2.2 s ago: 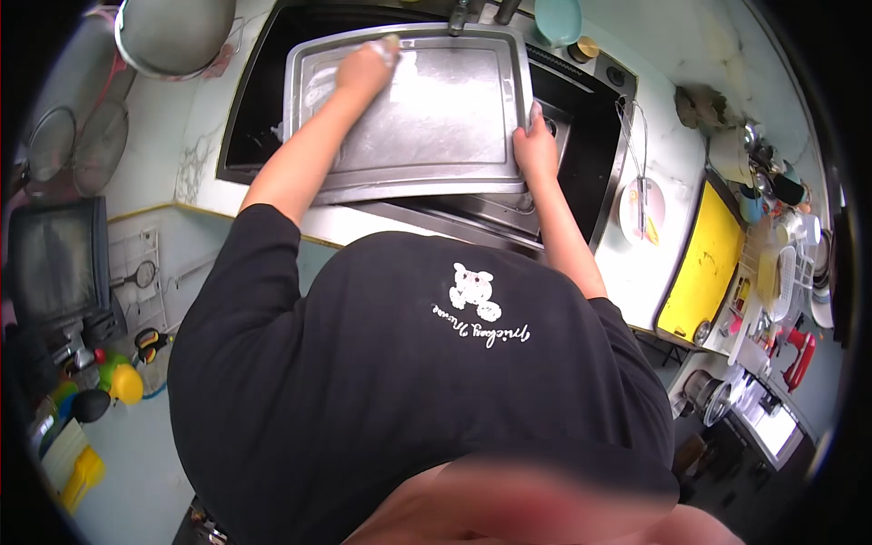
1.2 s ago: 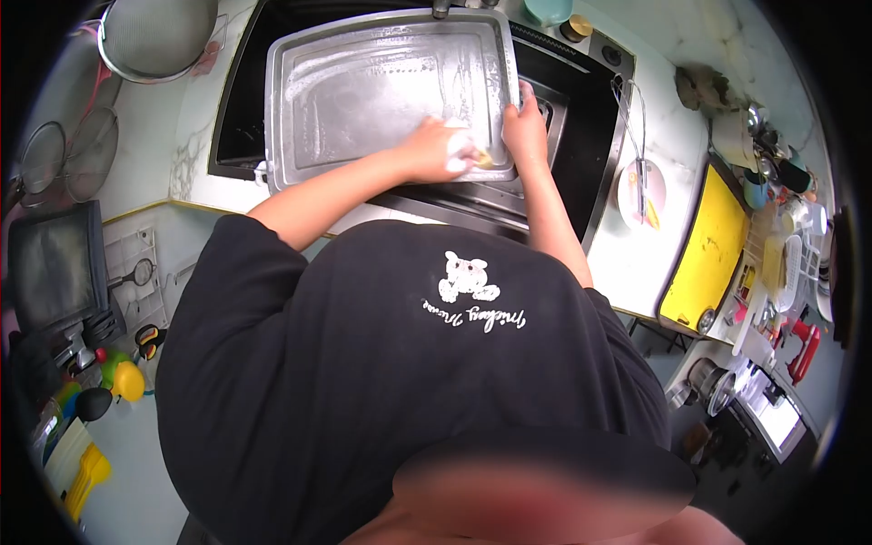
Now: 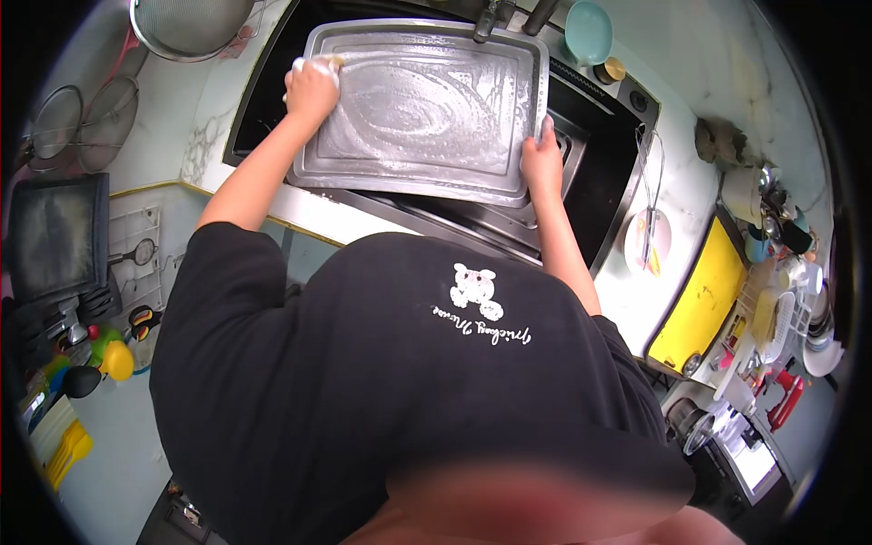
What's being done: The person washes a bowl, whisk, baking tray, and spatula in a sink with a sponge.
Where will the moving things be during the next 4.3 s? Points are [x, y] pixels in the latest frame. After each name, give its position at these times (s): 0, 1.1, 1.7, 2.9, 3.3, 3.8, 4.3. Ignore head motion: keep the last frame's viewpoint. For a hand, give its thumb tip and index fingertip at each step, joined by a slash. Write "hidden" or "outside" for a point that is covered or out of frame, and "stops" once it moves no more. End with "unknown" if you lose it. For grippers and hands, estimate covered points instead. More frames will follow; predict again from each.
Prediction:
yellow sponge cloth: [322, 67] [500, 57] [533, 63] [304, 163] [311, 41] [439, 30] [450, 37]
left hand: [339, 68]/[332, 71] [513, 78]/[516, 63] [550, 67]/[546, 57] [306, 171]/[306, 165] [320, 40]/[316, 33] [468, 47]/[459, 27] [476, 74]/[468, 47]

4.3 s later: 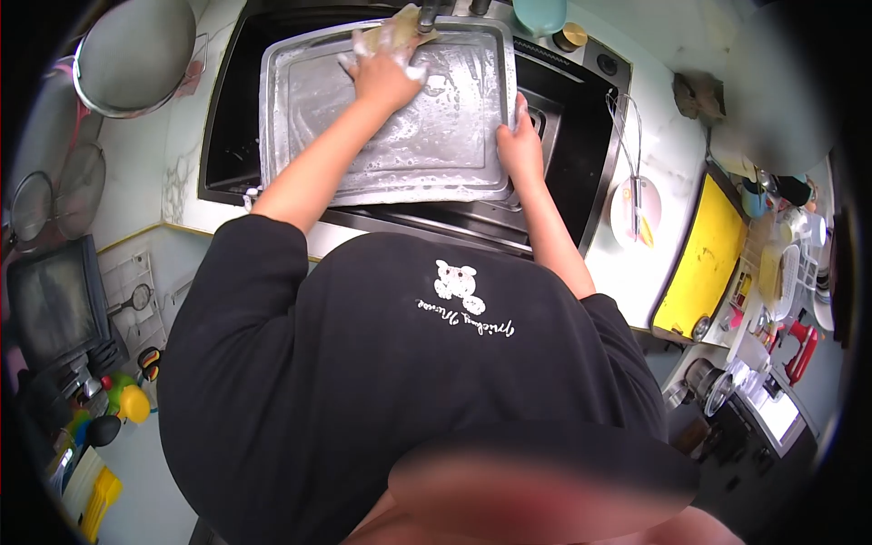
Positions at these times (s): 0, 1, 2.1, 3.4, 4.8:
metal baking tray: [391, 114] [385, 108] [380, 116] [391, 115] [382, 212]
yellow sponge cloth: [395, 34] [492, 51] [388, 175] [309, 143] [329, 80]
left hand: [428, 67]/[416, 40] [491, 71]/[490, 61] [400, 189]/[394, 180] [322, 154]/[302, 134] [362, 89]/[336, 80]
right hand: [506, 128]/[524, 96] [506, 129]/[521, 98] [506, 130]/[521, 99] [514, 130]/[529, 96] [430, 191]/[406, 153]

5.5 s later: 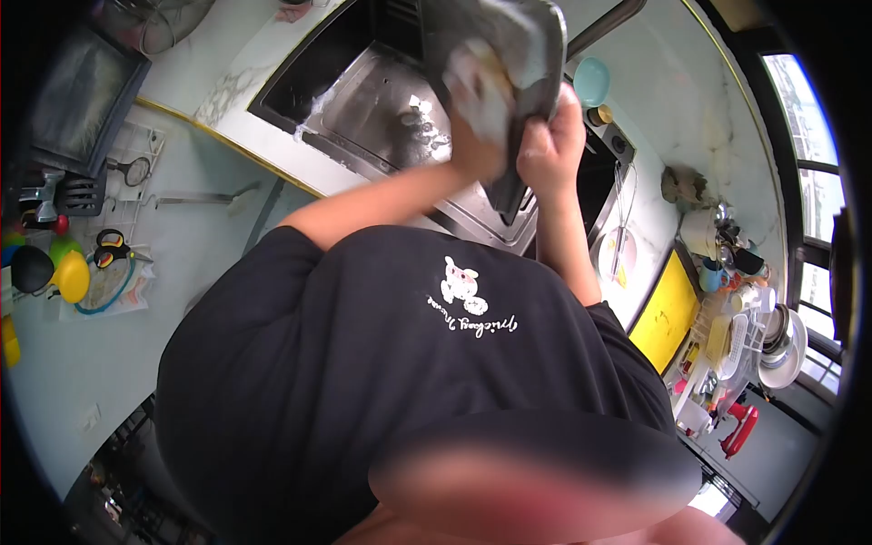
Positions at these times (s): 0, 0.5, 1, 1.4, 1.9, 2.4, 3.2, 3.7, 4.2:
metal baking tray: [501, 75] [500, 103] [523, 97] [500, 111] [518, 110] [537, 151] [521, 151] [500, 147] [484, 156]
yellow sponge cloth: [480, 79] [433, 90] [456, 149] [392, 39] [438, 84] [559, 24] [601, 96] stops
chrome tap handle: hidden hidden hidden hidden hidden [570, 54] [523, 45] [513, 42] hidden
left hand: [493, 77]/[483, 49] [441, 72]/[469, 67] [466, 141]/[485, 139] [414, 8]/[423, 7] [473, 87]/[469, 83] [585, 21]/[582, 22] [517, 49]/[508, 43] [513, 48]/[513, 55] [507, 84]/[505, 91]
right hand: [536, 122]/[532, 81] [534, 149]/[541, 102] [554, 133]/[563, 96] [524, 150]/[529, 117] [533, 174]/[535, 143] [574, 221]/[571, 191] [580, 220]/[578, 203] [555, 207]/[552, 199] [541, 218]/[542, 215]

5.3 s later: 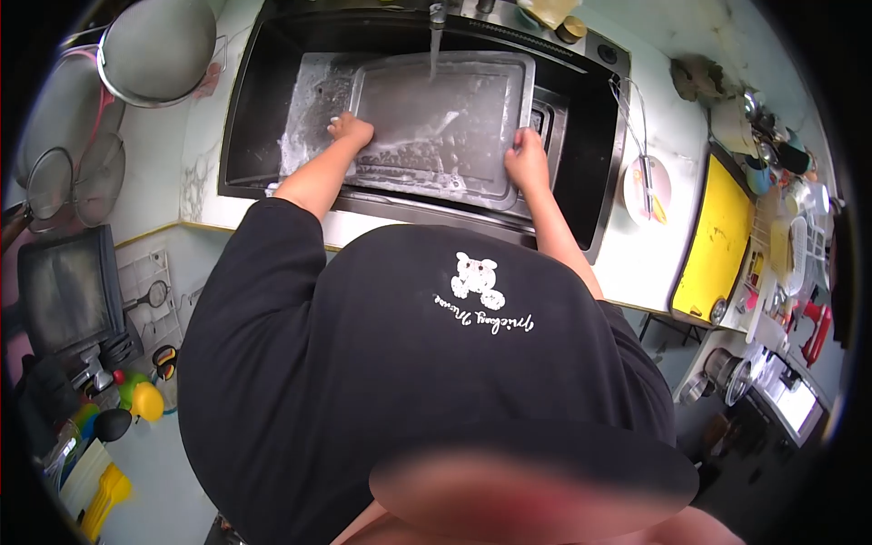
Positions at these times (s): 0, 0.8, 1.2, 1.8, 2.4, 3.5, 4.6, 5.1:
metal baking tray: [439, 129] [405, 100] [428, 102] [446, 121] [404, 109] [392, 116] [453, 122] [461, 114]
left hand: [359, 126]/[344, 116] [317, 77]/[319, 74] [324, 100]/[324, 98] [354, 113]/[355, 112] [310, 90]/[310, 85] [302, 103]/[301, 98] [359, 81]/[350, 101] [365, 75]/[366, 90]
right hand: [512, 151]/[520, 142] [496, 142]/[497, 132] [514, 145]/[520, 126] [527, 140]/[531, 126] [500, 150]/[502, 139] [495, 138]/[472, 125] [558, 121]/[565, 121] [559, 108]/[574, 107]

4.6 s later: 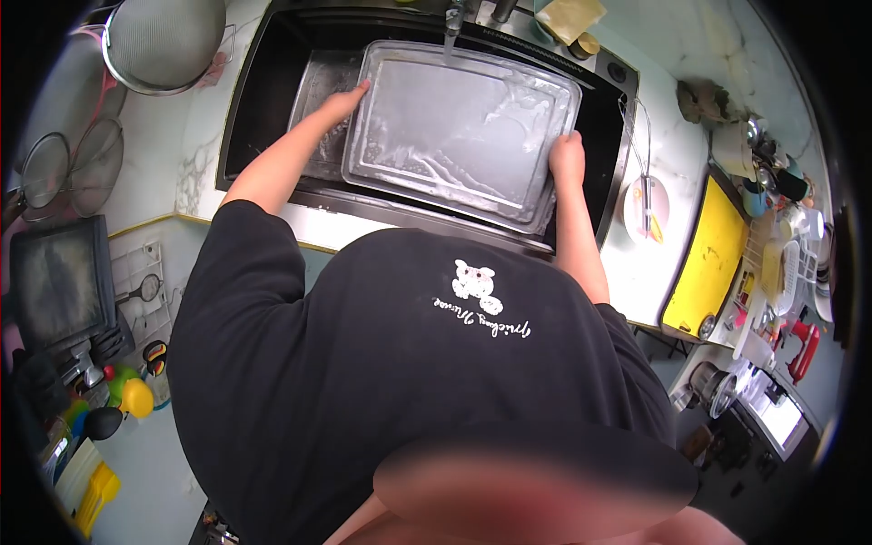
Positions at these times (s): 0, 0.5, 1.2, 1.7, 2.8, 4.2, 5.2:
metal baking tray: [461, 131] [470, 123] [376, 102] [459, 117] [350, 93] [553, 156] [452, 148]
left hand: [369, 82]/[357, 101] [376, 76]/[374, 92] [293, 53]/[274, 72] [360, 72]/[354, 86] [267, 54]/[246, 74] [460, 68]/[481, 85] [349, 101]/[377, 89]
right hand: [566, 137]/[571, 137] [568, 124]/[582, 124] [475, 107]/[493, 103] [548, 112]/[578, 101] [433, 80]/[478, 61] [640, 190]/[638, 163] [566, 231]/[556, 227]

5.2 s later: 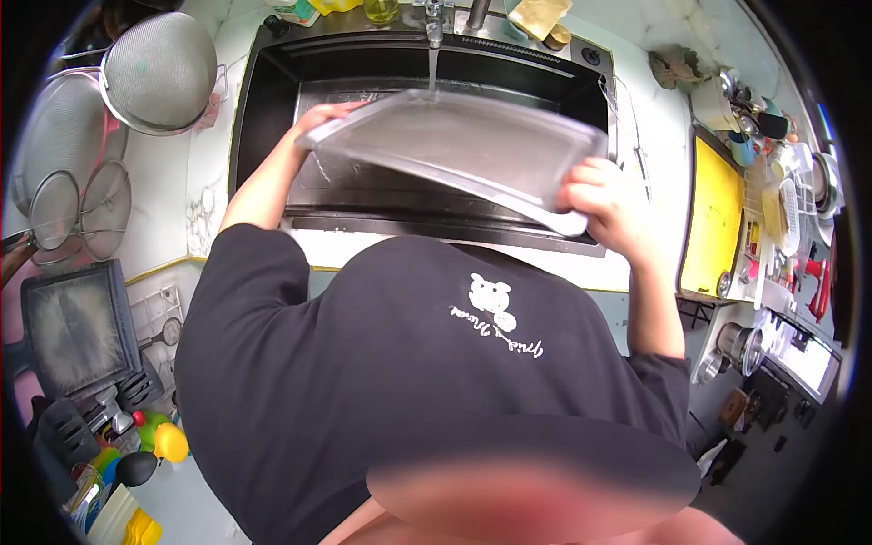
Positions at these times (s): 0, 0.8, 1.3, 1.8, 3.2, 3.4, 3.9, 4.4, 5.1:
metal baking tray: [456, 150] [409, 130] [417, 128] [436, 127] [433, 74] [431, 112] [425, 150] [437, 138] [416, 131]
left hand: [348, 123]/[371, 109] [322, 152]/[326, 144] [326, 151]/[330, 144] [332, 147]/[337, 140] [254, 86]/[272, 93] [263, 125]/[285, 128] [316, 159]/[318, 158] [345, 155]/[347, 141] [323, 134]/[320, 122]
right hand: [578, 205]/[568, 201] [462, 101]/[448, 100] [459, 78]/[471, 65] [533, 149]/[549, 118] [601, 77]/[603, 61] [589, 121]/[591, 103] [534, 161]/[543, 133] [530, 158]/[541, 127] [501, 143]/[512, 125]

